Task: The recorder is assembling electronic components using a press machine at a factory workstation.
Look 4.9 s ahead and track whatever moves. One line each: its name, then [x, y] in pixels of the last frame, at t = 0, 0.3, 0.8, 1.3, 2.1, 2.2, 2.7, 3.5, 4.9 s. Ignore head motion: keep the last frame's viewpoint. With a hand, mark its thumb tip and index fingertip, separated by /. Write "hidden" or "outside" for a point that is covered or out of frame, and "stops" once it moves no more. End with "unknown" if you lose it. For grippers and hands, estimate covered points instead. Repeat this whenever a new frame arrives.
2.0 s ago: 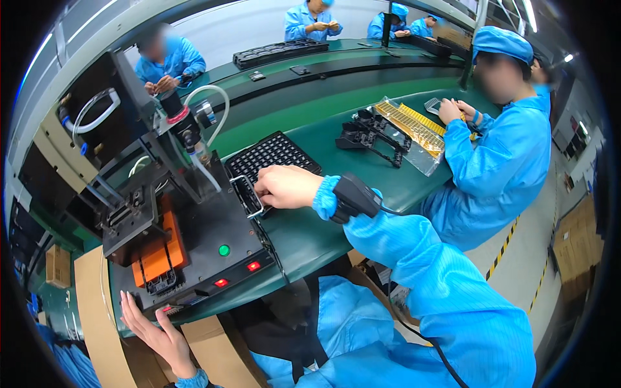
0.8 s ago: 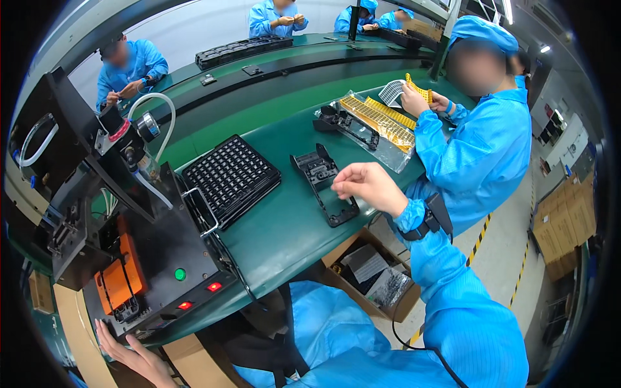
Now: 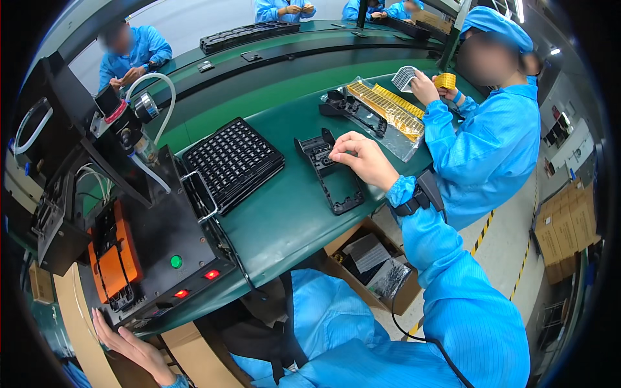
black plastic housing frame: [112, 270] [112, 270] [112, 270] [103, 267] outside outside outside outside hidden
black plastic housing frame: [330, 173] [330, 173] [330, 173] [338, 191] [139, 295] [139, 290] [125, 283] [96, 276] [112, 271]
left hand: [117, 327]/[95, 311] [116, 331]/[95, 312] [109, 337]/[94, 313] [130, 289]/[116, 272] outside outside outside [107, 313]/[103, 304] unknown
right hand: [334, 158]/[334, 156] [333, 158]/[332, 155] [339, 157]/[333, 152] [349, 251]/[348, 233] [177, 337]/[163, 316] [173, 331]/[162, 308] [142, 305]/[130, 292] [117, 301]/[116, 285] [274, 150]/[271, 149]

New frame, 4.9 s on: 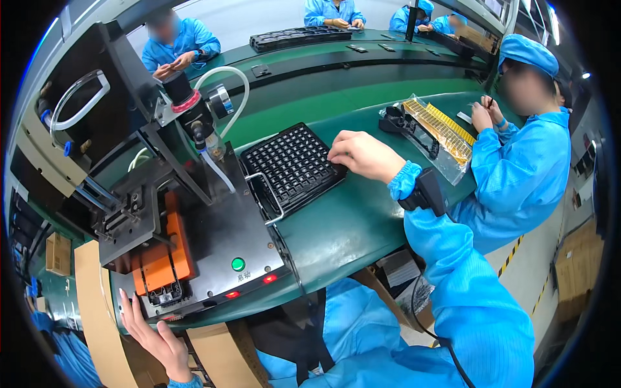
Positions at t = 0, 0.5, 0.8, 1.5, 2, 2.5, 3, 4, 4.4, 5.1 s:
black plastic housing frame: [158, 267] [158, 267] [158, 267] [158, 267] [158, 267] [158, 267] [158, 267] [179, 378] [170, 347] [128, 363]
black plastic housing frame: [409, 131] [409, 131] [414, 133] [396, 172] [396, 172] [395, 170] [399, 171] [189, 303] [170, 319] [143, 260]
right hand: [337, 159]/[333, 158] [345, 150]/[345, 148] [417, 155]/[419, 154] [408, 161]/[407, 156] [402, 159]/[401, 157] [399, 157]/[397, 150] [390, 208]/[392, 196] [235, 365]/[228, 343] [213, 362]/[201, 342] [157, 293]/[151, 278]

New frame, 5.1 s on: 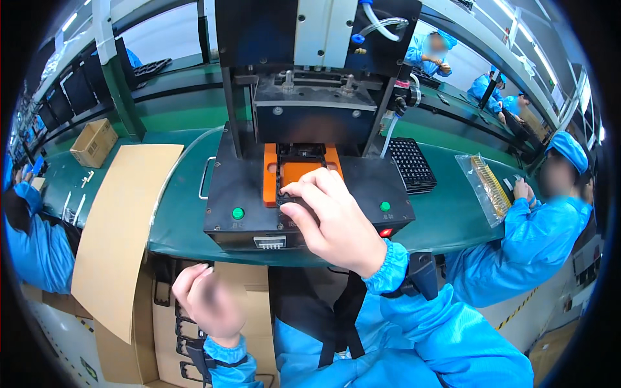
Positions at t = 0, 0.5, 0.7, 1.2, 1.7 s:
left hand: [214, 282]/[208, 267] [284, 198]/[278, 170] [278, 197]/[276, 167] [253, 247]/[229, 215] [245, 241]/[225, 214]
right hand: [290, 211]/[291, 194] [296, 233]/[300, 195] [294, 216]/[312, 172] [423, 192]/[421, 187] [420, 179]/[418, 175]

